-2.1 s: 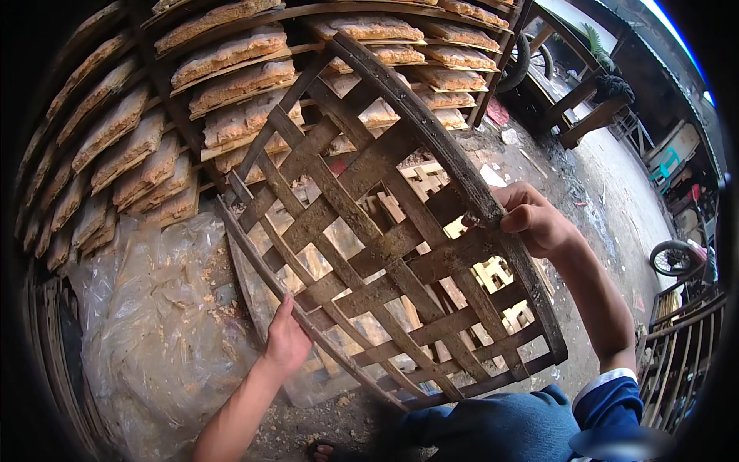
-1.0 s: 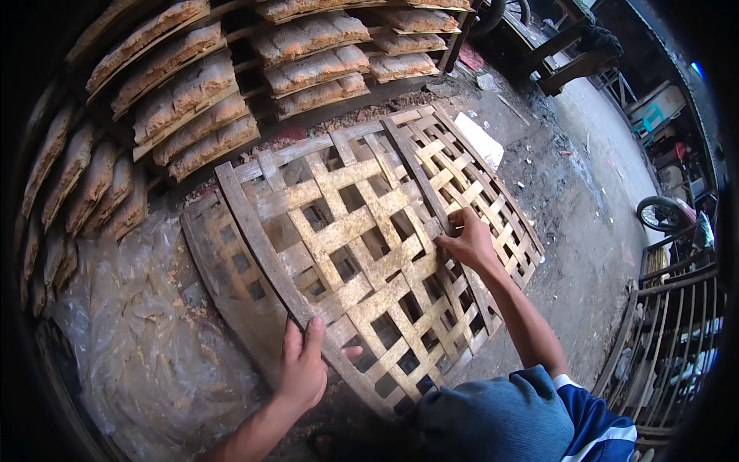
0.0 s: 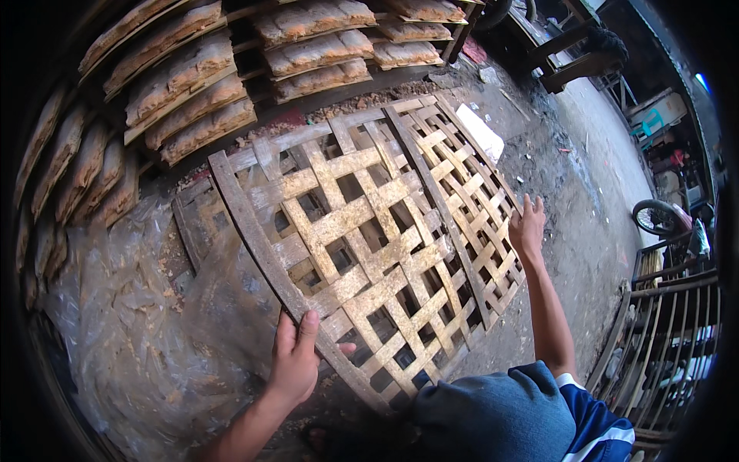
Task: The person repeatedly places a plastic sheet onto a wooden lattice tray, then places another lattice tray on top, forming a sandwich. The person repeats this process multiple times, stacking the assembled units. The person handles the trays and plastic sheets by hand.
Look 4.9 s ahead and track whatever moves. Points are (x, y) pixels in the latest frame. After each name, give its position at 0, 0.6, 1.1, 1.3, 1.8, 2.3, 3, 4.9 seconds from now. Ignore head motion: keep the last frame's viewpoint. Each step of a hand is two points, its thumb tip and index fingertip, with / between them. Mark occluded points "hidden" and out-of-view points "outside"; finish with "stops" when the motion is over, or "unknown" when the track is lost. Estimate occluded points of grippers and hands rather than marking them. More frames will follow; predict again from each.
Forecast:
woven bamboo lattice tray: (352, 252) (349, 253) (345, 252) (349, 249) (359, 246) (364, 252) (446, 198) (489, 198)
left hand: (308, 311)/(315, 295) (306, 312)/(310, 293) (305, 318)/(309, 298) (307, 320)/(310, 298) (311, 328)/(314, 304) (315, 323)/(317, 301) (194, 312)/(170, 301) (273, 293)/(251, 275)
right hand: (512, 210)/(526, 195) (439, 236)/(440, 237) (450, 253)/(446, 236) (451, 262)/(450, 237) (462, 268)/(457, 255) (465, 262)/(464, 251) (499, 235)/(499, 237) (476, 236)/(467, 234)

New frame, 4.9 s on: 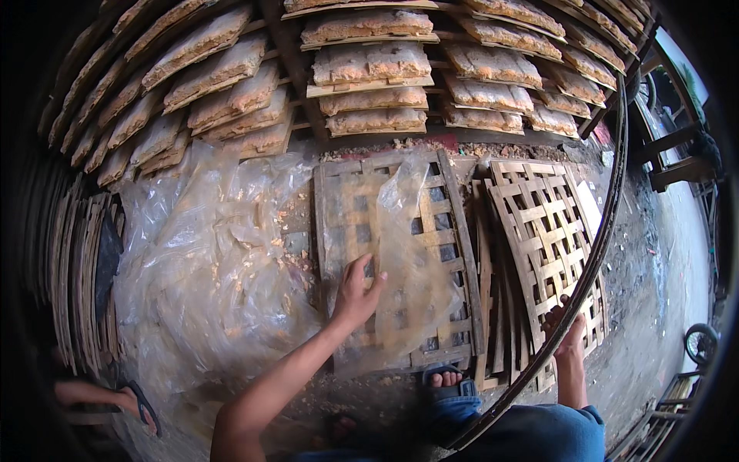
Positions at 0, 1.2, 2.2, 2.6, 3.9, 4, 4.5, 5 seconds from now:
woven bamboo lattice tray: (589, 271) (575, 286) (582, 260) (540, 274) (393, 277) (397, 271) (394, 261) (393, 256)
clear plastic sheet: (387, 260) (392, 252) (397, 271) (402, 264) hidden hidden hidden hidden
left hand: (392, 281)/(377, 258) (443, 367)/(459, 340) (330, 199)/(320, 187) (331, 189)/(328, 184) (317, 258)/(320, 261) (320, 250)/(318, 251) (325, 253)/(314, 243) (348, 295)/(334, 264)
right hand: (568, 301)/(562, 296) (564, 317)/(558, 314) (560, 311)/(554, 307) (541, 316)/(534, 307) (464, 288)/(465, 285) (464, 280)/(469, 278) (462, 275)/(474, 253) (447, 278)/(458, 247)

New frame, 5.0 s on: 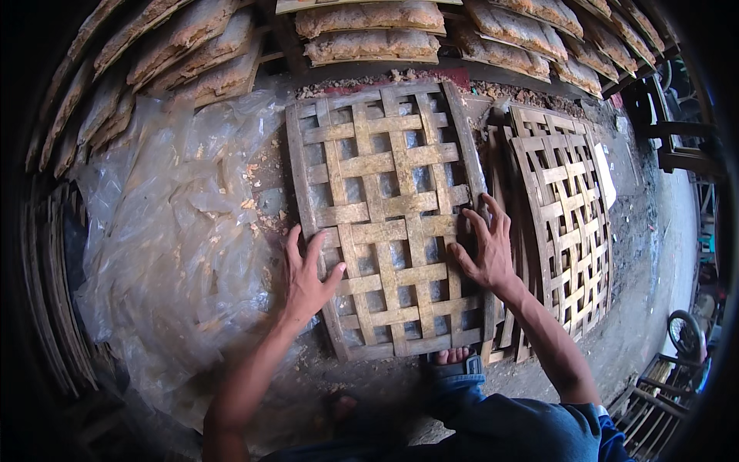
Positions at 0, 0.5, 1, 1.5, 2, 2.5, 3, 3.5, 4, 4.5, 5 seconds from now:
clear plastic sheet: hidden hidden hidden hidden hidden (201, 297) (204, 270) (171, 292) (128, 314) (156, 400) (206, 435)
left hand: (338, 265)/(319, 230) (332, 259)/(319, 228) (333, 256)/(320, 228) (330, 256)/(321, 228) (292, 284)/(290, 257) (193, 292)/(168, 269) (192, 257)/(187, 252) (130, 249)/(127, 248) (66, 265)/(57, 234) (105, 369)/(46, 301) (152, 421)/(112, 391)
right hand: (455, 245)/(469, 210) (454, 245)/(468, 211) (456, 242)/(470, 213) (465, 236)/(472, 213) (476, 233)/(467, 204) (474, 230)/(474, 204) (483, 255)/(489, 224) (478, 249)/(481, 217) (476, 238)/(466, 188) (118, 375)/(52, 270) (169, 417)/(177, 400)

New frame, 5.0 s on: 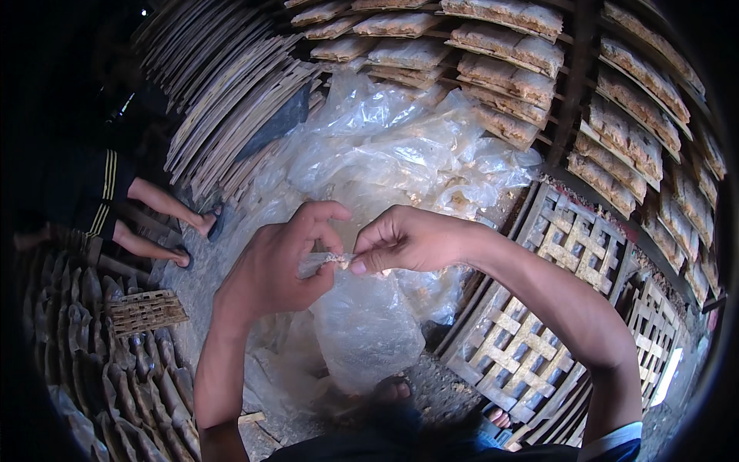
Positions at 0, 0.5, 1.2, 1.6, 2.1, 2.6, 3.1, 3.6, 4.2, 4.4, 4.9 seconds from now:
clear plastic sheet: (360, 314) (344, 294) (454, 242) (564, 158) (568, 182) (560, 189) (570, 200) (559, 211) (640, 232) (616, 227) (607, 253)
left hand: (327, 265)/(342, 216) (287, 247)/(309, 207) (425, 240)/(436, 213) (485, 195)/(485, 183) (482, 155)/(480, 135) (513, 208)/(514, 196) (458, 173)/(462, 162) (533, 198)/(538, 186) (545, 191)/(548, 176) (535, 203)/(541, 192) (474, 206)/(474, 197)
right hand: (354, 276)/(361, 274) (413, 281)/(409, 265) (541, 183)/(540, 183) (641, 193)/(639, 189) (652, 214)/(654, 202) (601, 210)/(603, 203) (674, 183)/(666, 175) (583, 222)/(599, 186) (656, 190)/(660, 174) (677, 189)/(680, 167) unknown

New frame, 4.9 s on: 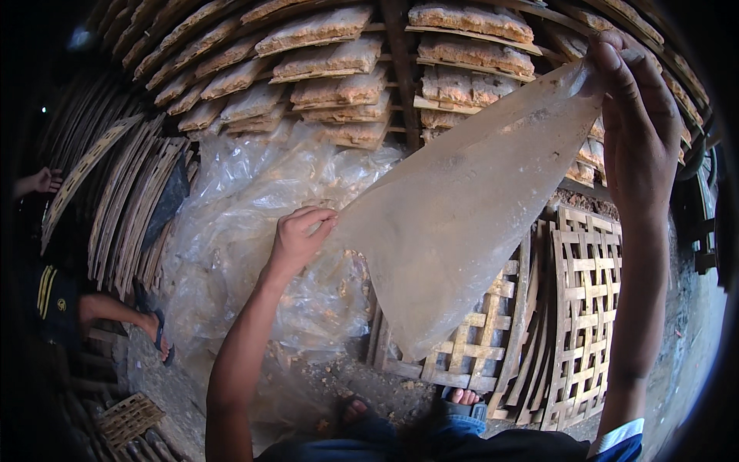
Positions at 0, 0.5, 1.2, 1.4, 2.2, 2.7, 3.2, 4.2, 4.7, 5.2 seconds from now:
clear plastic sheet: (456, 214) (399, 226) (364, 239) (253, 222) (365, 226) (429, 288) (437, 306) (458, 273) (451, 272) (453, 279)
left hand: (332, 223)/(330, 214) (283, 203)/(284, 199) (256, 205)/(247, 185) (156, 186)/(146, 173) (250, 187)/(260, 130) (496, 160)/(521, 145) (381, 249)/(373, 259) (409, 205)/(405, 188) (415, 223)/(414, 193) (395, 212)/(395, 196)
right hand: (610, 69)/(592, 44) (556, 122)/(556, 110) (411, 220)/(406, 217) (432, 222)/(429, 200) (433, 271)/(432, 272) (501, 295)/(495, 299) (487, 301)/(482, 302) (518, 286)/(528, 260) (483, 332)/(494, 308) (536, 340)/(552, 328)

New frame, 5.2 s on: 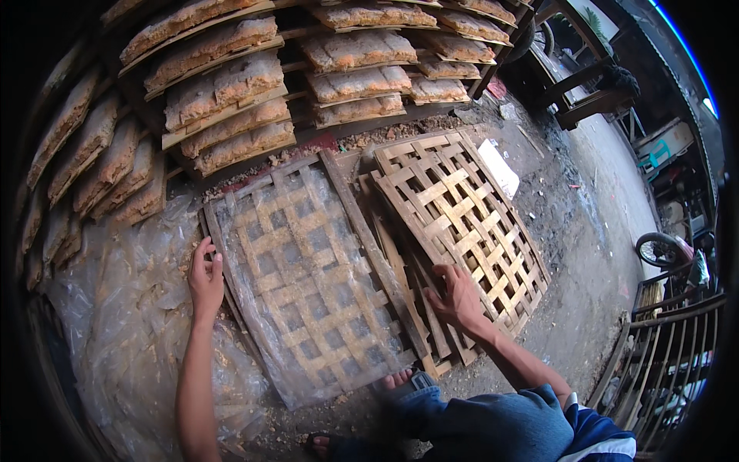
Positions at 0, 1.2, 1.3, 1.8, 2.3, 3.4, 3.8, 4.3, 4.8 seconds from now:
woven bamboo lattice tray: (468, 229) (538, 193) (557, 199) (458, 211) (375, 227) (351, 277) (294, 284) (299, 281) (309, 276)
left hand: (215, 256)/(208, 240) (160, 303)/(151, 287) (175, 290)/(164, 273) (198, 283)/(196, 273) (253, 294)/(265, 286) (269, 291)/(266, 279) (223, 308)/(218, 296) (230, 300)/(224, 289) (202, 300)/(207, 309)
right hand: (427, 290)/(436, 269) (586, 183)/(574, 162) (624, 189)/(607, 160) (611, 195)/(560, 147) (490, 187)/(451, 163) (459, 304)/(457, 300) (390, 299)/(403, 298) (396, 292)/(407, 291) (423, 265)/(419, 260)

